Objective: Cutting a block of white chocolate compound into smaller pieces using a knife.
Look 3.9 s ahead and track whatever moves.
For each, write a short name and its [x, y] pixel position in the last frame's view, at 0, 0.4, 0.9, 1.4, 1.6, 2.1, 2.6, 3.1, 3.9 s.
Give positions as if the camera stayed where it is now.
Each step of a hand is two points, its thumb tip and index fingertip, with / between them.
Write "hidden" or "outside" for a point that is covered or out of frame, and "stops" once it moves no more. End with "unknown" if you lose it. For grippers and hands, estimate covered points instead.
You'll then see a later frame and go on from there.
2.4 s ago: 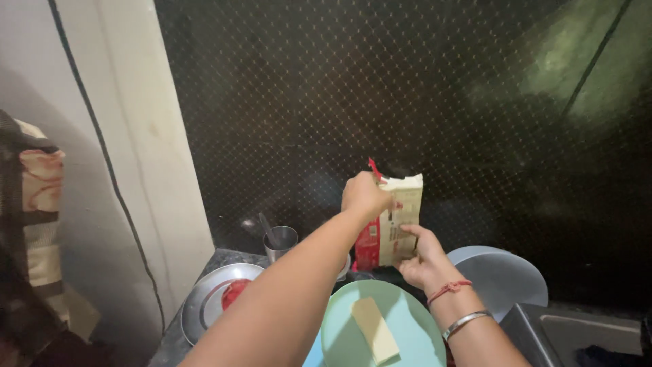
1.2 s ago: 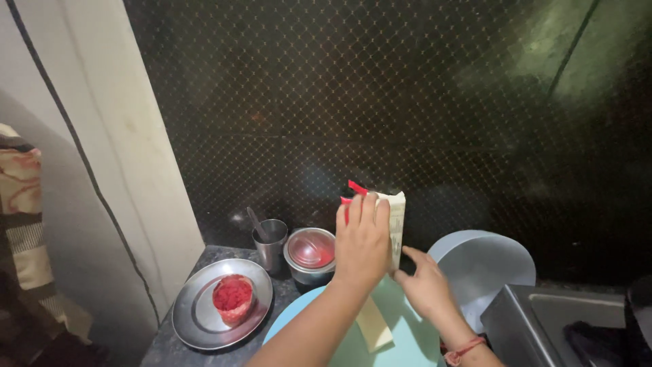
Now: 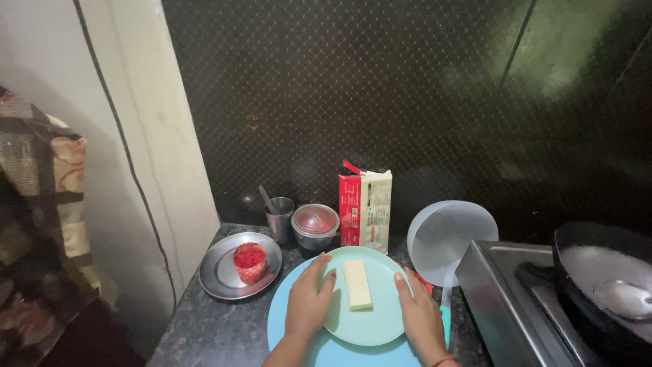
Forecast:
mint green plate: [363, 296] [359, 321] [359, 326] [358, 325] [350, 324] [341, 321] stops
white chocolate block: [357, 284] [357, 284] [357, 284] [357, 284] [357, 284] [357, 284] [365, 298] stops
teal-handled knife: [446, 309] [446, 309] [446, 309] [446, 309] [446, 309] [432, 303] [457, 328] [404, 286] [362, 308]
left hand: [331, 276]/[326, 258] [325, 302]/[321, 282] [332, 320]/[325, 299] [332, 322]/[326, 303] [331, 317]/[325, 298] [339, 331]/[322, 289] [341, 334]/[324, 291] [339, 341]/[322, 293] [339, 353]/[318, 287]
right hand: [400, 277]/[408, 270] [402, 302]/[408, 290] [406, 307]/[405, 299] [409, 309]/[410, 303] [428, 301]/[423, 297] [422, 316]/[442, 299] [451, 333]/[456, 345] [395, 295]/[405, 296] [338, 333]/[369, 307]

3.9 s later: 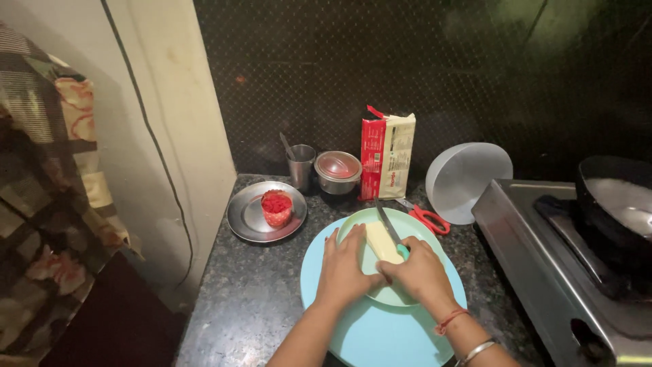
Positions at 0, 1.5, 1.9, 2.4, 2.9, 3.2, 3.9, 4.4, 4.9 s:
white chocolate block: [383, 246] [364, 229] [361, 231] [361, 233] [364, 235] [365, 233] [359, 231] stops
teal-handled knife: [399, 245] [410, 244] [409, 236] [409, 237] [403, 231] [404, 234] [414, 230] [403, 235] [402, 235]
left hand: [384, 282]/[359, 226] [369, 221]/[364, 218] [366, 223]/[365, 218] [366, 224]/[368, 219] [375, 226]/[353, 220] [372, 226]/[346, 211] [359, 217]/[350, 213] [365, 224]/[366, 225] [364, 219]/[366, 228]
right hand: [380, 267]/[404, 245] [409, 234]/[397, 221] [390, 229]/[399, 216] [389, 230]/[399, 221] [392, 236]/[401, 214] [409, 242]/[402, 221] [404, 228]/[411, 222] [385, 237]/[397, 210] [387, 232]/[398, 210]

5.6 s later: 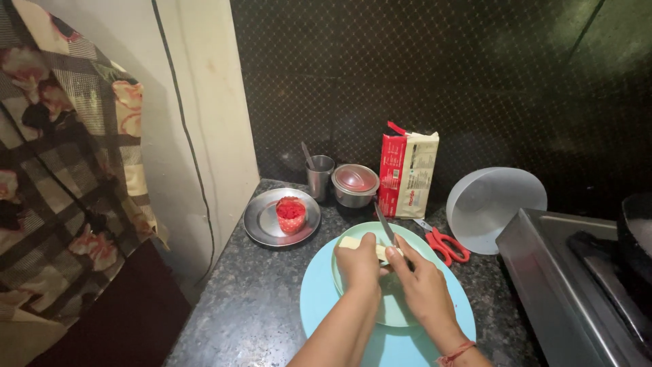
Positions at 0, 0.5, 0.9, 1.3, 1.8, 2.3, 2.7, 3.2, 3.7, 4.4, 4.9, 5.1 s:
teal-handled knife: [401, 254] [397, 257] [406, 260] [414, 256] [412, 249] [416, 241] [409, 243] [405, 246] [409, 253] [413, 249] [400, 261] [402, 256]
left hand: [371, 234]/[359, 238] [371, 237]/[354, 240] [367, 225]/[343, 227] [359, 217]/[346, 225] [366, 229]/[359, 230] [367, 236]/[372, 238] [367, 237]/[372, 240] [364, 232]/[355, 233] [354, 214]/[349, 223] [366, 226]/[370, 230] [351, 221]/[361, 228] [348, 219]/[359, 224]
right hand: [391, 251]/[398, 237] [390, 254]/[391, 242] [392, 264]/[402, 238] [411, 253]/[409, 247] [408, 248]/[410, 229] [398, 248]/[426, 216] [395, 243]/[413, 217] [396, 239]/[402, 230] [399, 253]/[399, 231] [416, 253]/[409, 229] [370, 263]/[398, 225] [381, 259]/[405, 227]

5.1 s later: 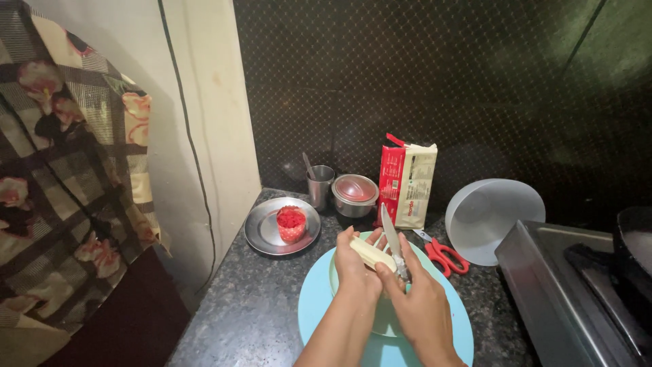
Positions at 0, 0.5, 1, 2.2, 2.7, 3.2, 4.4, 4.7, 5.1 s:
white chocolate block: [372, 255] [379, 258] [376, 259] [369, 258] [364, 255] [361, 256] [385, 212] [400, 164] [438, 94]
teal-handled knife: [400, 265] [410, 262] [407, 256] [398, 257] [405, 259] [414, 261] [425, 213] [446, 172] [481, 115]
left hand: [349, 228]/[359, 233] [367, 238]/[374, 239] [373, 243]/[379, 247] [367, 241]/[367, 244] [357, 236]/[353, 243] [361, 242]/[351, 243] [370, 201]/[380, 202] [381, 152]/[393, 153] [414, 80]/[426, 85]
right hand: [380, 268]/[404, 237] [400, 260]/[410, 238] [401, 254]/[405, 232] [393, 257]/[389, 238] [396, 264]/[394, 225] [407, 252]/[410, 256] [413, 216]/[414, 216] [433, 172]/[436, 178] [460, 103]/[458, 111]

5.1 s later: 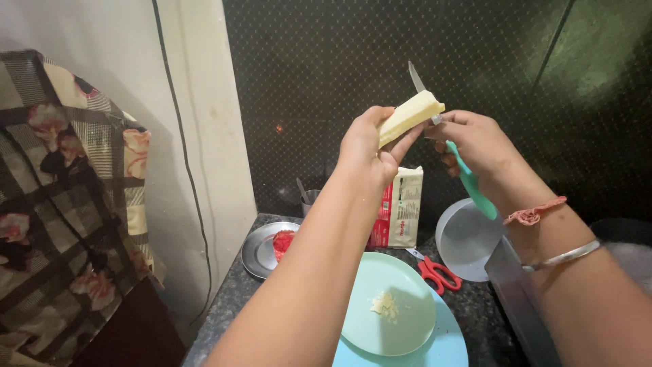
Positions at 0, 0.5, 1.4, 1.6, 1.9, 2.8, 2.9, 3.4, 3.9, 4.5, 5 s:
white chocolate block: [409, 118] [422, 69] [410, 72] [413, 73] [384, 185] [371, 278] [371, 279] [371, 280] [368, 280] [367, 277] [357, 274]
teal-handled knife: [446, 136] [458, 93] [450, 96] [451, 98] [427, 189] [399, 266] [398, 268] [394, 268] [388, 264] [391, 269] [385, 273]
left hand: [387, 106]/[398, 110] [393, 57]/[407, 63] [381, 59]/[396, 66] [383, 59]/[396, 66] [367, 174]/[376, 173] [363, 267]/[368, 268] [362, 270]/[365, 271] [359, 270]/[363, 271] [360, 269]/[366, 272] [359, 263]/[364, 269] [332, 258]/[347, 267]
right hand: [427, 126]/[427, 132] [439, 88]/[440, 87] [435, 91]/[431, 86] [437, 94]/[433, 89] [420, 178]/[411, 181] [387, 266]/[399, 244] [385, 265]/[400, 244] [383, 266]/[397, 245] [383, 266]/[385, 246] [384, 267]/[381, 254] [388, 266]/[379, 265]

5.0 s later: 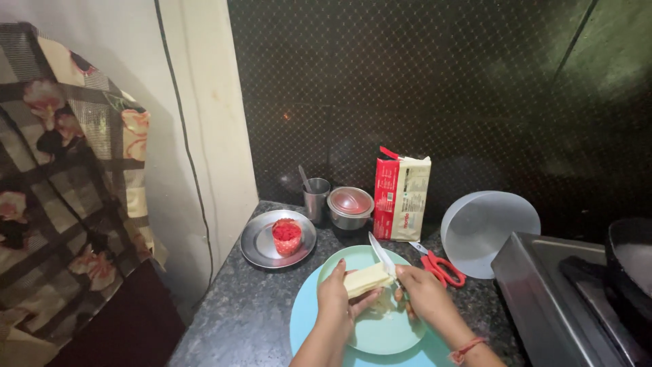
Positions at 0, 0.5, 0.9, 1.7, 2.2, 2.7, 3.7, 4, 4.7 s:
teal-handled knife: [397, 279] [405, 286] [409, 285] [409, 276] [416, 274] [409, 285] [428, 271] [426, 274] [415, 287]
left hand: [340, 262]/[356, 272] [329, 257]/[353, 261] [332, 256]/[356, 260] [354, 262]/[359, 264] [345, 259]/[356, 260] stops
right hand: [401, 272]/[390, 270] [405, 282]/[402, 288] [400, 283]/[407, 293] [406, 279]/[403, 259] [393, 288]/[415, 271] [392, 302]/[406, 286] [409, 276]/[406, 275] [410, 278]/[405, 279] [392, 303]/[404, 292]

